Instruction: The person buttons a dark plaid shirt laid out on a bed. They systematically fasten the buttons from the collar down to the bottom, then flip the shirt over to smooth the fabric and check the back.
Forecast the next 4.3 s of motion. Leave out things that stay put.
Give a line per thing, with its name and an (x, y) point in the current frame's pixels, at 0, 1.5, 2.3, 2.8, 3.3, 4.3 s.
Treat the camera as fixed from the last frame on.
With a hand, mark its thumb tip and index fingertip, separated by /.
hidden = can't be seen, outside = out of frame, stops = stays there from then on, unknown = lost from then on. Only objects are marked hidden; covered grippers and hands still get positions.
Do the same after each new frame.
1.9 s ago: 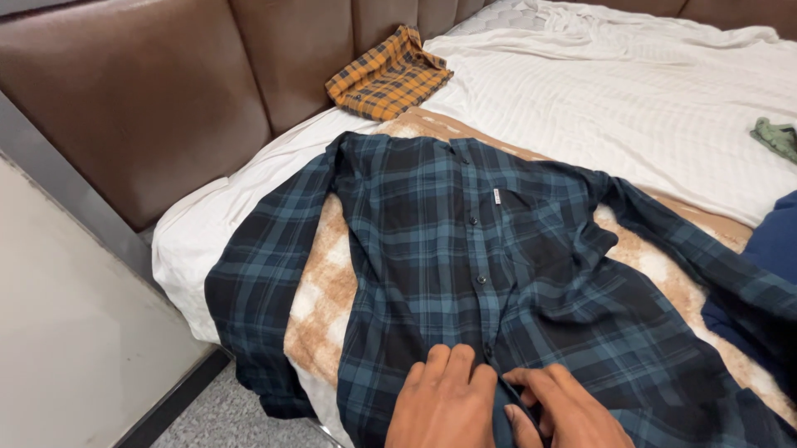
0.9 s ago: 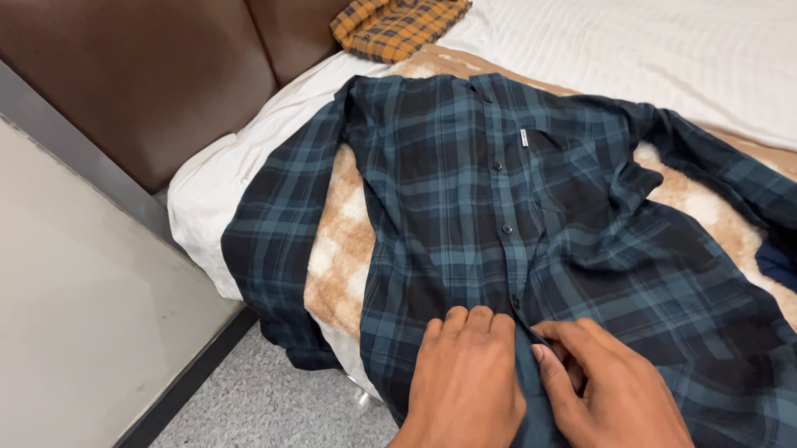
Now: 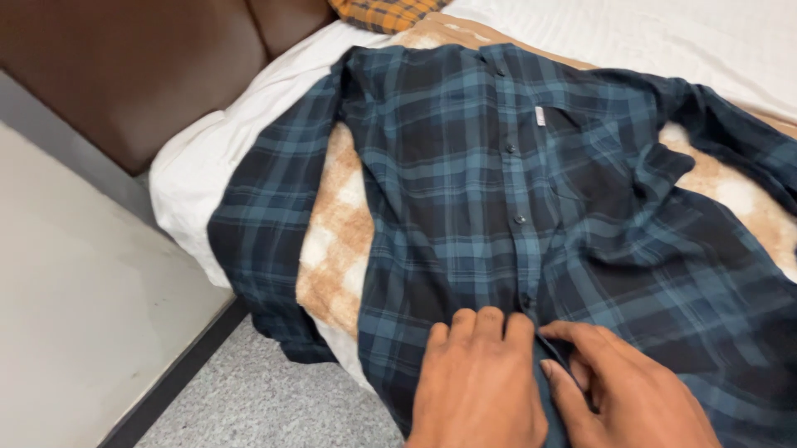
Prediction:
left hand: (527, 379)/(515, 342) (552, 384)/(531, 362) (551, 409)/(504, 415) (558, 419)/(516, 427) (552, 416)/(517, 420) (553, 419)/(518, 395)
right hand: (551, 373)/(554, 333) (566, 365)/(568, 339) (571, 397)/(582, 360) (589, 401)/(595, 375) (578, 386)/(580, 371) (585, 399)/(592, 394)

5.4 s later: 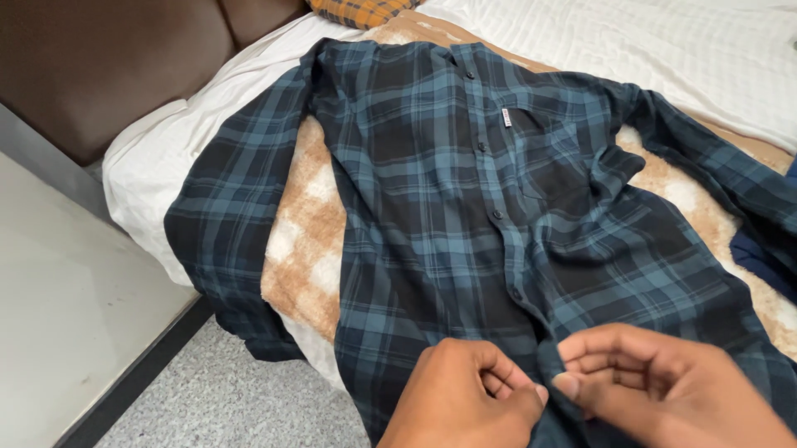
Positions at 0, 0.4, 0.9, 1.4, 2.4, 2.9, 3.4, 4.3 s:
left hand: (536, 391)/(516, 399) (528, 387)/(513, 394) (515, 348)/(505, 359) (515, 349)/(499, 366) (516, 347)/(499, 356) (521, 355)/(498, 368) (510, 337)/(494, 353) (491, 333)/(481, 281)
right hand: (573, 382)/(571, 358) (556, 389)/(551, 364) (543, 363)/(535, 340) (517, 370)/(530, 341) (540, 361)/(536, 330) (541, 359)/(526, 332) (555, 356)/(542, 322) (567, 337)/(564, 317)

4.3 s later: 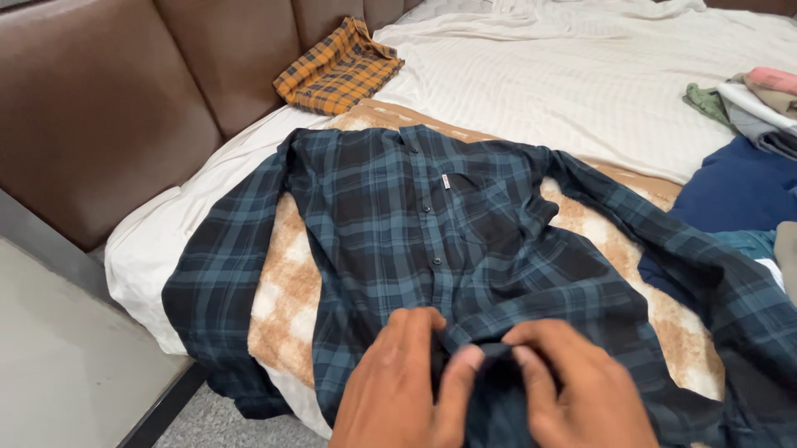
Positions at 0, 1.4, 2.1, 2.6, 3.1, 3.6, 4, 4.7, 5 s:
left hand: (448, 360)/(436, 319) (446, 407)/(435, 365) (453, 400)/(451, 344) (455, 373)/(448, 365) (456, 352)/(457, 352) (475, 371)/(469, 375) (447, 344)/(447, 349) (487, 382)/(469, 375) (469, 357)/(459, 341)
right hand: (514, 360)/(510, 343) (524, 373)/(526, 353) (530, 366)/(523, 326) (531, 365)/(522, 328) (524, 352)/(531, 318) (515, 364)/(519, 322) (493, 372)/(486, 358) (517, 370)/(511, 350) (510, 370)/(507, 344)

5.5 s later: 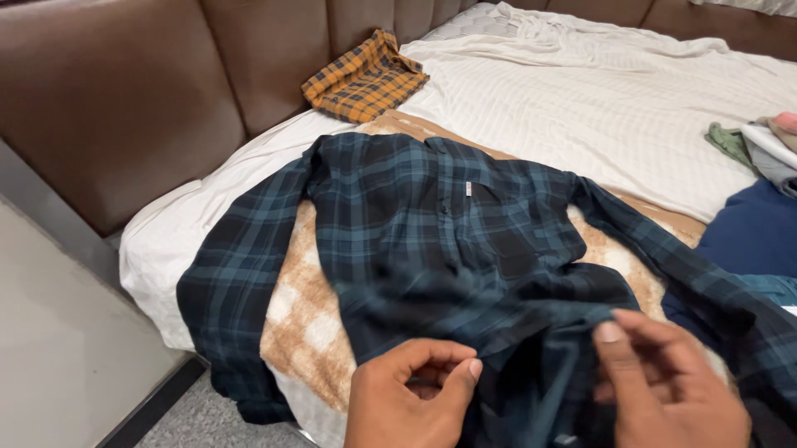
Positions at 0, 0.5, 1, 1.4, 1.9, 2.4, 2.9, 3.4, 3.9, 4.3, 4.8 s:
left hand: (474, 364)/(469, 354) (471, 374)/(469, 369) (479, 389)/(468, 384) (470, 381)/(458, 376) (470, 381)/(458, 361) (469, 382)/(453, 366) (469, 386)/(453, 369) (478, 384)/(466, 370) (477, 374)/(463, 357) (474, 373)/(473, 352) (485, 380)/(486, 359)
right hand: (589, 336)/(594, 328) (506, 382)/(503, 361) (500, 372)/(500, 343) (504, 378)/(515, 342) (491, 377)/(494, 345) (497, 377)/(494, 348) (496, 379)/(495, 353) (496, 383)/(492, 353) (491, 387)/(485, 358) (487, 397)/(488, 362) (503, 378)/(492, 362)

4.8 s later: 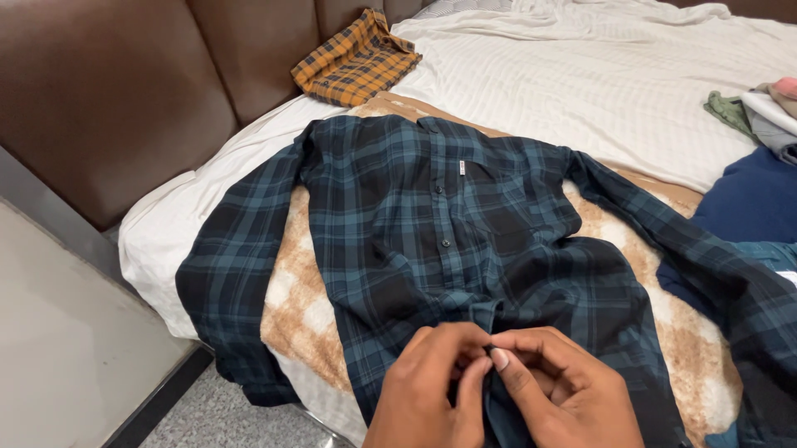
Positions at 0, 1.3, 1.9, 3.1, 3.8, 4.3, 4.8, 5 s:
left hand: (485, 360)/(486, 339) (487, 366)/(483, 354) (457, 335)/(471, 337) (489, 336)/(489, 334) (492, 326)/(492, 325) (486, 323)/(486, 322) (484, 327)/(484, 330) (490, 328)/(494, 329)
right hand: (504, 358)/(492, 343) (509, 359)/(500, 345) (487, 369)/(469, 337) (504, 346)/(497, 320) (509, 330)/(505, 323) stops

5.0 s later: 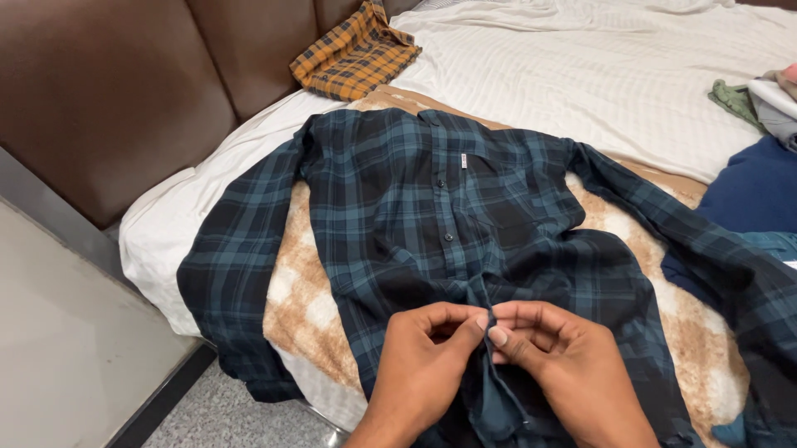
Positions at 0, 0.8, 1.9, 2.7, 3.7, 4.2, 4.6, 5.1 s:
dark blue plaid shirt: (453, 251) (449, 251) (447, 251) (453, 253) (434, 239) (418, 207) (407, 256) (410, 187)
left hand: (479, 320)/(483, 321) (473, 318)/(477, 326) (485, 325)/(486, 330) (474, 321)/(481, 334) (327, 112)/(306, 99) (289, 170)/(285, 144) (284, 264)/(309, 201) (74, 8)/(100, 17)
right hand: (497, 328)/(491, 315) (490, 332)/(485, 330) (508, 323)/(505, 326) (495, 335)/(491, 326) (477, 132)/(481, 98) (536, 201)/(533, 188) (518, 254)/(485, 190) outside

